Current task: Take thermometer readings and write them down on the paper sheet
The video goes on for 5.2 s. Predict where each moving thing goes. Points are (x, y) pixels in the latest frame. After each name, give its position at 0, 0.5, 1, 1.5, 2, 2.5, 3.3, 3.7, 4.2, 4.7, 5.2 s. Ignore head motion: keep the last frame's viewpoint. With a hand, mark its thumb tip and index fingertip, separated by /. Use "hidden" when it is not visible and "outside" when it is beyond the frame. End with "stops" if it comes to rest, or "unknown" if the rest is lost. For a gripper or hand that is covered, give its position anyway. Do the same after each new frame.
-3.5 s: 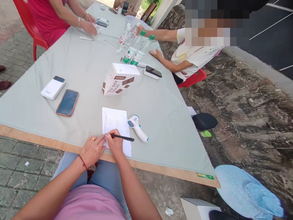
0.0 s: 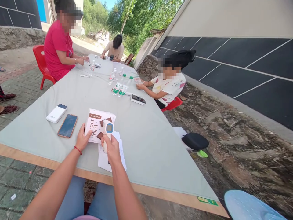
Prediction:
black pen: (110, 148) (110, 148) (110, 148) (110, 148) (129, 161) (117, 157) (122, 156) (122, 158) (119, 158) (120, 158) (115, 160)
white and blue infrared thermometer: (108, 133) (147, 142) (133, 145) (137, 152) stops
white and brown Super Meal box: hidden (104, 112) (114, 106) stops
white paper sheets: (111, 153) (111, 153) (111, 153) (114, 146) (113, 148) (113, 147) (114, 148) stops
right hand: (104, 134)/(103, 139) (135, 151)/(128, 150) (131, 151)/(133, 145) (108, 146)/(109, 141) (121, 154)/(120, 152) (108, 156)/(116, 145) (111, 153)/(110, 152) (110, 154)/(109, 155) (107, 155)/(106, 156) stops

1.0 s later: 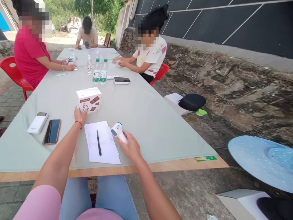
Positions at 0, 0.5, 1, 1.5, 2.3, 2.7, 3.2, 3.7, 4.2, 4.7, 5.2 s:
black pen: (98, 142) (100, 143) (116, 150) (107, 150) (110, 148) (111, 149) (110, 150) (111, 149) (107, 153) (109, 147) (112, 149)
white and blue infrared thermometer: (119, 133) (124, 138) stops
white paper sheets: (102, 142) (100, 141) (99, 143) (98, 143) stops
left hand: (88, 111)/(80, 106) (90, 143)/(91, 140) (94, 146)/(98, 141) (92, 143)/(94, 133) (97, 156)/(98, 142) (95, 152)/(94, 145) (95, 153)/(95, 145) unknown
right hand: (120, 139)/(122, 132) (98, 141)/(98, 136) (108, 146)/(108, 144) (100, 151)/(105, 138) (100, 148)/(99, 147) (100, 149)/(100, 150) (98, 151)/(98, 152) (99, 150)/(99, 151) (97, 150)/(97, 153) (97, 148)/(97, 150) (99, 149)/(99, 150)

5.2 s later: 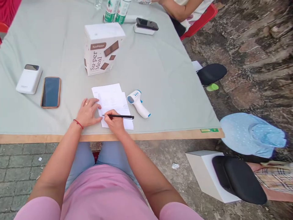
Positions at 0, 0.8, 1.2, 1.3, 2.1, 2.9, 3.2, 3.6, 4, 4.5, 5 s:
black pen: (119, 116) (120, 116) (122, 118) (117, 118) (109, 105) stops
white and blue infrared thermometer: (138, 103) (138, 103) (138, 103) (138, 103) (131, 100) (104, 90) (100, 90) (101, 89) (122, 90) (190, 94) (136, 95)
white and brown Super Meal box: (103, 49) (103, 49) (103, 49) (103, 49) hidden (88, 82) (89, 82) (88, 82) (89, 82) (83, 49) (98, 49)
right hand: (106, 115)/(105, 117) (107, 116)/(106, 117) (110, 114)/(108, 114) (114, 108)/(109, 103) (128, 104)/(126, 103) (100, 92)/(99, 100) (96, 92)/(97, 98) (95, 92)/(96, 96) unknown

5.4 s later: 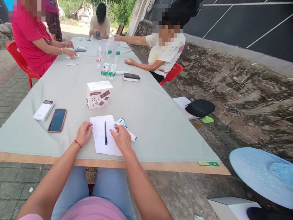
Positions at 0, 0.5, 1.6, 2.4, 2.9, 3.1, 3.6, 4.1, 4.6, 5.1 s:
black pen: (106, 133) (114, 138) (112, 144) (113, 144) (112, 144) (112, 144) (113, 144) (113, 144) (113, 144) (116, 147)
left hand: (91, 128)/(93, 126) (98, 137)/(101, 137) (98, 142)/(99, 140) stops
right hand: (112, 130)/(114, 128) (113, 136)/(114, 129) (101, 145)/(102, 145) (102, 145)/(103, 145) (102, 145)/(102, 146) (102, 145)/(102, 146) (103, 145)/(102, 146) (103, 144)/(103, 146) (103, 145)/(103, 146) (106, 143)/(105, 144)

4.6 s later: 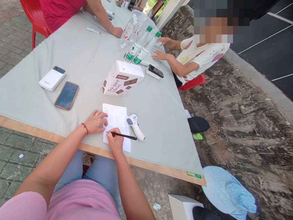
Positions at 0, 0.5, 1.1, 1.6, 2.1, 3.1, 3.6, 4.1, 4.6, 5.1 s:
black pen: (122, 135) (125, 138) (115, 124) (115, 124) (115, 124) (115, 124) (115, 124) (115, 124) (115, 124) (116, 121)
white and blue infrared thermometer: (135, 126) (135, 126) (130, 121) (133, 120) (131, 113) (119, 105) (128, 115) (177, 131) (131, 121) (132, 127)
white and brown Super Meal box: (122, 78) (122, 78) (122, 78) (123, 72) (109, 97) (105, 99) (105, 96) (127, 70) (126, 79) (126, 79)
left hand: (104, 128)/(105, 127) (103, 128)/(105, 126) (105, 101)/(100, 87) (113, 83)/(106, 73) (95, 100)/(92, 95) (95, 104)/(90, 97) (95, 104)/(93, 96) (119, 80)/(114, 73) (104, 106)/(103, 101) (104, 120)/(107, 121)
right hand: (110, 133)/(109, 134) (113, 131)/(112, 132) (127, 126)/(134, 119) (130, 127)/(131, 122) (124, 114)/(118, 120) (115, 104)/(110, 110) (122, 118)/(117, 122) (172, 136)/(156, 138) (129, 127)/(133, 121) (114, 123)/(113, 119)

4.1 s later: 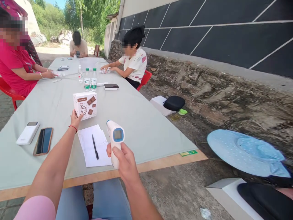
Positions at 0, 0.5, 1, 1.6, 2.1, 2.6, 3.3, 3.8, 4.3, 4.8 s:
black pen: (95, 147) (95, 147) (96, 145) (104, 161) (103, 158) (102, 159) (103, 158) stops
white and blue infrared thermometer: (116, 140) (107, 140) (113, 144) stops
white and brown Super Meal box: (85, 106) (88, 111) stops
left hand: (84, 114)/(79, 110) (82, 137)/(80, 133) (86, 149)/(90, 149) (88, 155)/(91, 154) (90, 159)/(91, 154) (90, 157)/(91, 154) stops
right hand: (112, 146)/(109, 151) (107, 146)/(109, 138) (96, 148)/(95, 144) (97, 156)/(96, 152) (94, 159)/(95, 161) (93, 160)/(95, 162) (94, 160)/(95, 161) stops

